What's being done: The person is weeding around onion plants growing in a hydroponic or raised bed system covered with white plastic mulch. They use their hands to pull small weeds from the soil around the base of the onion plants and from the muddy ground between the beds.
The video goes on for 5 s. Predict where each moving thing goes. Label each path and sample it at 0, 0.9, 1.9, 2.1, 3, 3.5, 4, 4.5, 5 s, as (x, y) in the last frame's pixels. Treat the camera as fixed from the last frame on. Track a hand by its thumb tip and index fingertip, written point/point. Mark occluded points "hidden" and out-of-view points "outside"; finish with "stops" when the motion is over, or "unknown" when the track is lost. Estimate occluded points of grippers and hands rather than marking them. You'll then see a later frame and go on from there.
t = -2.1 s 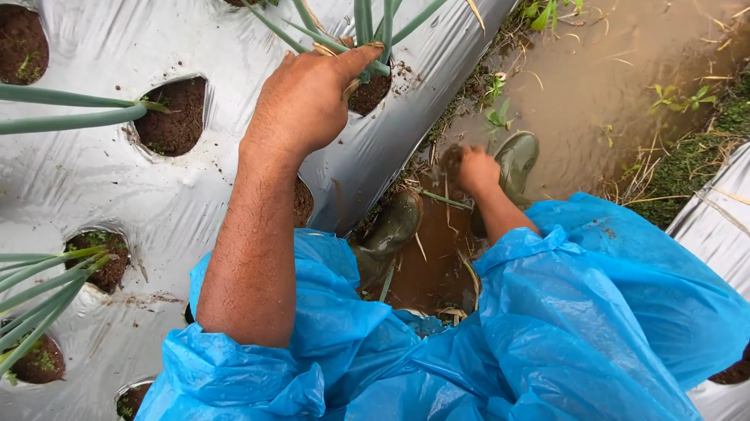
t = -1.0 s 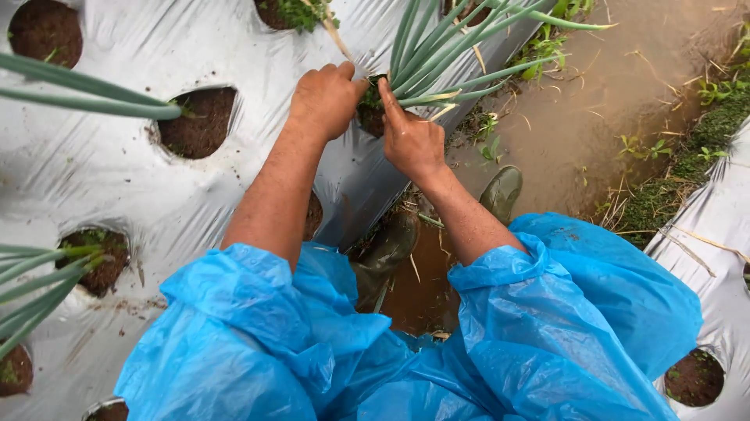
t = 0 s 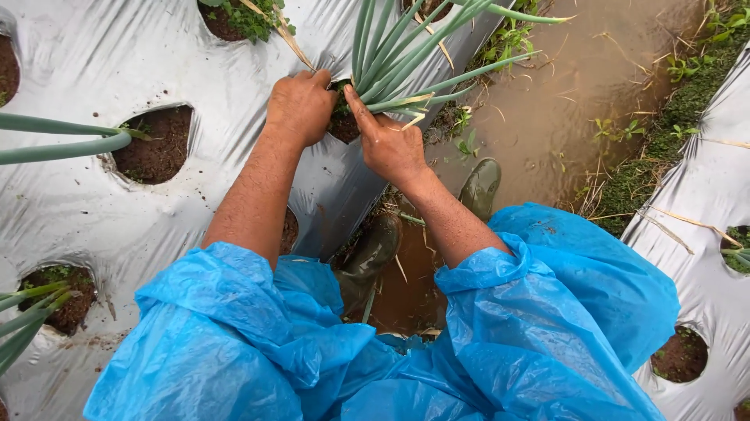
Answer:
small muddy weed tuft: (340, 96) (339, 79) (348, 78) (327, 54) (337, 85) (329, 61) (339, 144) hidden hidden
left hand: (323, 110)/(327, 105) (318, 85)/(334, 65) (332, 78)/(332, 82) (304, 61)/(315, 58) (318, 87)/(327, 88) (327, 98)/(327, 104) (328, 150)/(328, 154) (370, 212)/(372, 191) (218, 79)/(215, 45)
right hand: (369, 120)/(347, 91) (368, 118)/(349, 90) (372, 121)/(353, 91) (372, 122)/(351, 91) (366, 122)/(349, 94) (363, 121)/(349, 92) (377, 162)/(368, 157) (405, 139)/(404, 137) (253, 88)/(254, 45)

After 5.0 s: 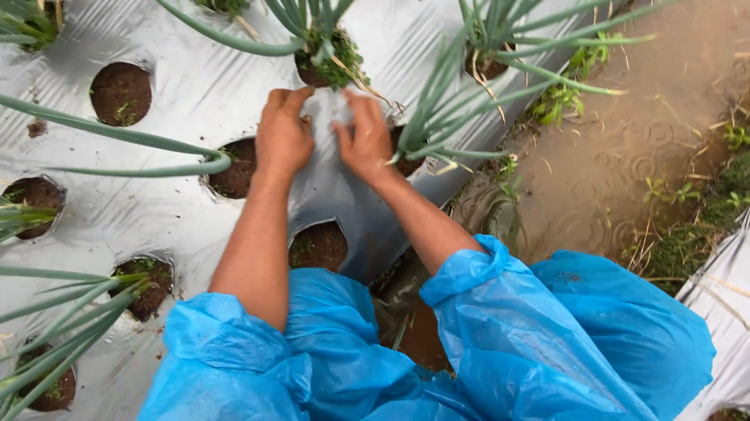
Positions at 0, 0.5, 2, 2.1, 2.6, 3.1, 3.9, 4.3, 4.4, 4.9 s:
left hand: (307, 119)/(310, 92) (321, 111)/(315, 78) (324, 108)/(316, 77) (326, 107)/(317, 78) (302, 87)/(287, 60) (306, 47)/(308, 39) (288, 70)/(301, 75) (311, 80)/(309, 79) (312, 77)/(318, 62) (311, 45)/(304, 50)
right hand: (334, 128)/(342, 95) (341, 77)/(338, 72) (341, 43)/(333, 20) (348, 41)/(340, 28) (339, 61)/(343, 50) (344, 62)/(350, 47) (347, 61)/(353, 48) (344, 58)/(351, 48) stops

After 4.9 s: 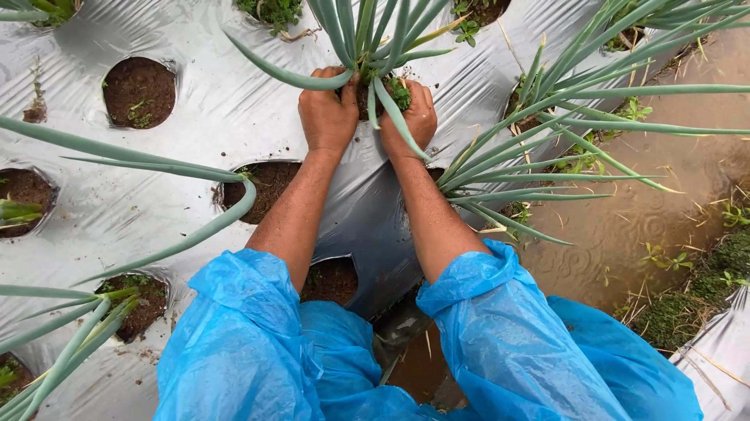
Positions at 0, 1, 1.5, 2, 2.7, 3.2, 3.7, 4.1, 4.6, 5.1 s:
bunch of leafy green weeds: (397, 94) (410, 67) (398, 77) (397, 81) (466, 87) (412, 96) (411, 96) (412, 95) (413, 55) (419, 52)
left hand: (356, 74)/(347, 75) (365, 105)/(359, 105) (362, 110)/(361, 104) (365, 90)/(350, 89) (359, 95)/(348, 97) (365, 91)/(364, 60) (357, 87)/(357, 83) (348, 113)/(351, 112) (320, 108)/(316, 111) (322, 108)/(321, 111)
right hand: (388, 87)/(397, 82) (392, 61)/(389, 54) (392, 79)/(397, 73) (383, 84)/(387, 76) (436, 81)/(438, 78) (400, 98)/(402, 88) (400, 99)/(402, 88) (401, 98)/(404, 90) (406, 72)/(394, 58) (387, 64)/(383, 67)

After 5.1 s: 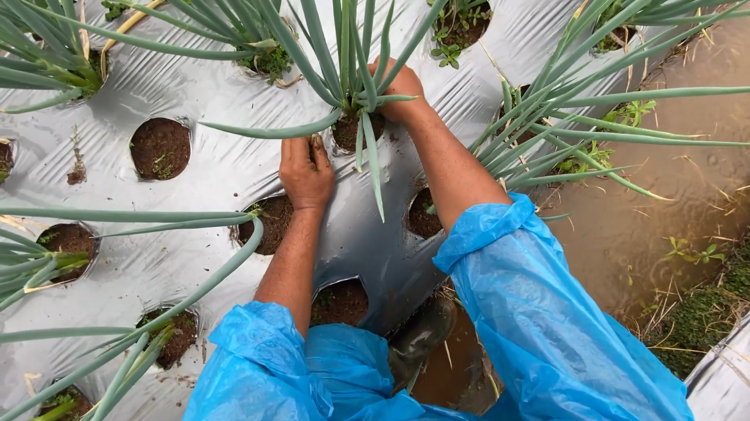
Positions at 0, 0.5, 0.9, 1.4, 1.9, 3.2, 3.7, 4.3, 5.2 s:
bunch of leafy green weeds: (402, 77) (407, 73) (412, 70) (380, 144) (363, 121) (361, 142) (414, 179) (404, 182) (479, 273)
left hand: (315, 141)/(314, 143) (316, 141)/(315, 150) (316, 141)/(315, 151) (317, 141)/(316, 152) (317, 145)/(317, 148) (318, 143)/(319, 141) (348, 131)/(335, 126) (330, 153)/(333, 150) (490, 311)/(481, 298)
right hand: (374, 90)/(371, 93) (374, 96)/(373, 96) (390, 76)/(394, 83) (357, 133)/(365, 135) (350, 101)/(351, 91) (361, 135)/(360, 140) (400, 174)/(397, 177) (394, 178)/(391, 181) (474, 299)/(478, 278)

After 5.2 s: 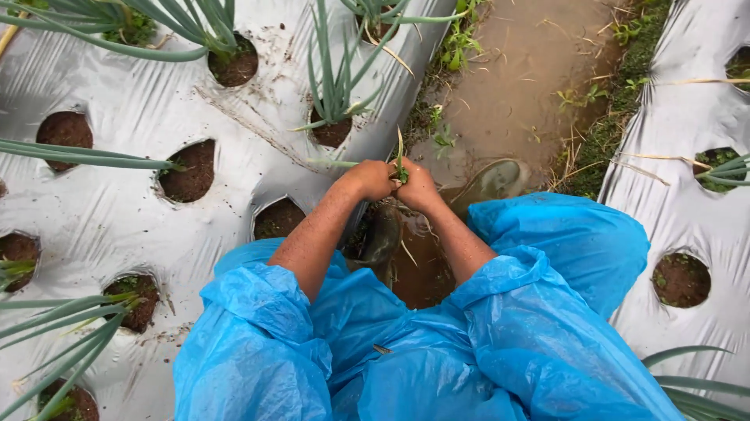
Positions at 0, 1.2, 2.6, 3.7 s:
bunch of leafy green weeds: (400, 173) (416, 221) (416, 221) hidden
left hand: (400, 183)/(394, 181) (411, 200)/(408, 191) (232, 118)/(221, 114) (236, 116)/(221, 115)
right hand: (391, 185)/(389, 167) (435, 228)/(442, 225) (238, 44)/(227, 37) (222, 77)/(217, 67)

